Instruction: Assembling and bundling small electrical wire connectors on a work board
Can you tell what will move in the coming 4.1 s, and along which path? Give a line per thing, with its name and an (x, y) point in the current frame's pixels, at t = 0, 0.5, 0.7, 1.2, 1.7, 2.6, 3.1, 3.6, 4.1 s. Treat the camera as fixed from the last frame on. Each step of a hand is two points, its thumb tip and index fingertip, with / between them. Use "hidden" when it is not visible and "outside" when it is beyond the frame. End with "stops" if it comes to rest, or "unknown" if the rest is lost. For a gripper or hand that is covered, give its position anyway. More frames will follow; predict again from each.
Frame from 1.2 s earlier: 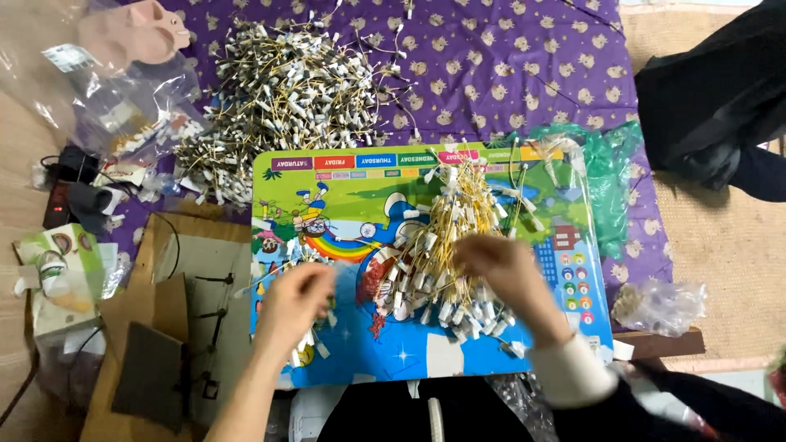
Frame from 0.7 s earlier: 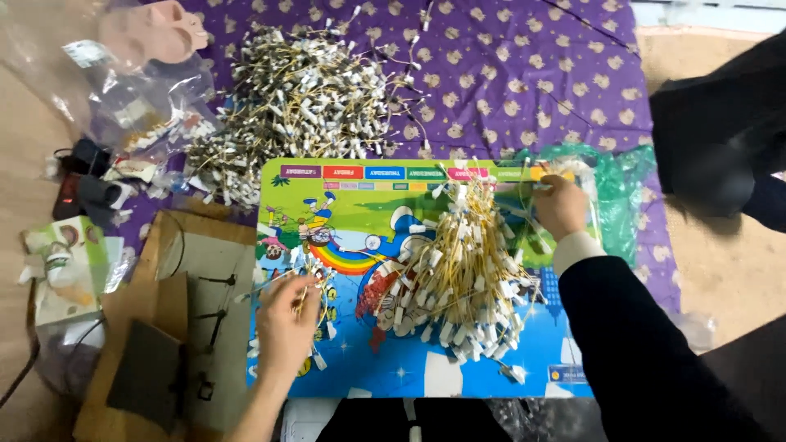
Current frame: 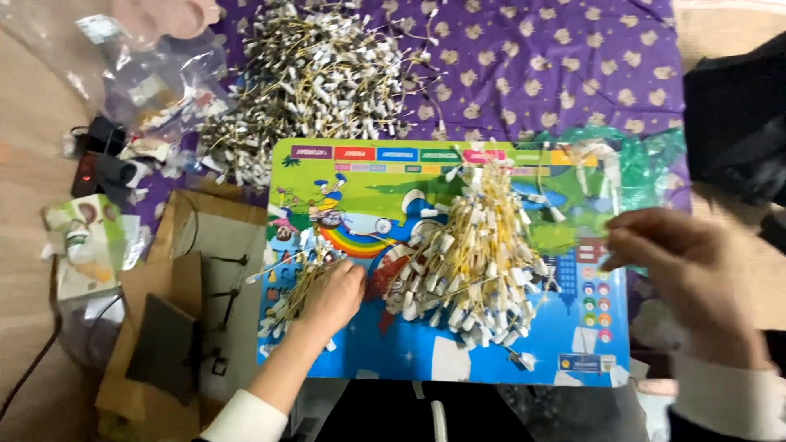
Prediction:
thin pale wire: (592, 270) (490, 275) (486, 282) (411, 285) (418, 297) (424, 306) (423, 310) hidden hidden
yellow wire with white connectors: hidden hidden (338, 262) (396, 260) (409, 310) (413, 317) (413, 319) hidden hidden
left hand: (361, 280)/(360, 279) (353, 273)/(351, 275) (353, 289)/(354, 288) (395, 282)/(394, 284) (416, 301)/(419, 303) (416, 308)/(422, 306) (414, 313)/(424, 306) (383, 299)/(389, 295) (321, 263)/(325, 260)
right hand: (608, 237)/(610, 230) (526, 260)/(515, 258) (526, 265)/(513, 262) (418, 289)/(414, 297) (423, 294)/(420, 299) (427, 302)/(423, 316) (428, 308)/(429, 327) (439, 296)/(428, 291) (539, 152)/(545, 147)

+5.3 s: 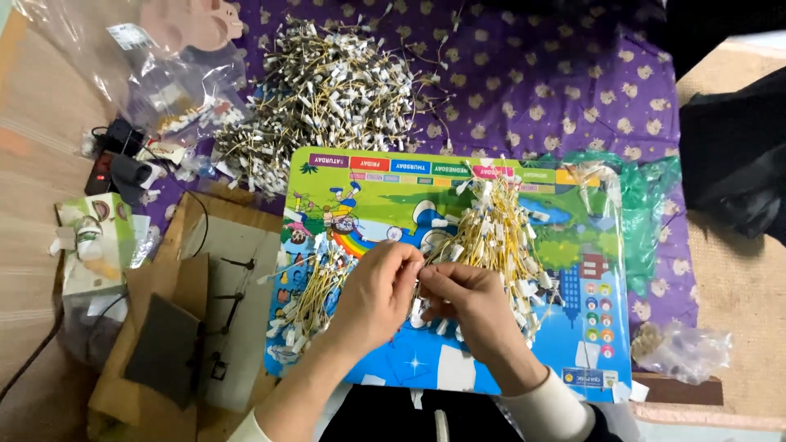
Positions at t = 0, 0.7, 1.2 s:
yellow wire with white connectors: (421, 270) (439, 292) (465, 324)
left hand: (416, 263)/(419, 269) (435, 297)/(440, 294) (459, 325)/(462, 321)
right hand: (420, 273)/(415, 277) (454, 285)/(443, 287) (472, 333)/(459, 315)

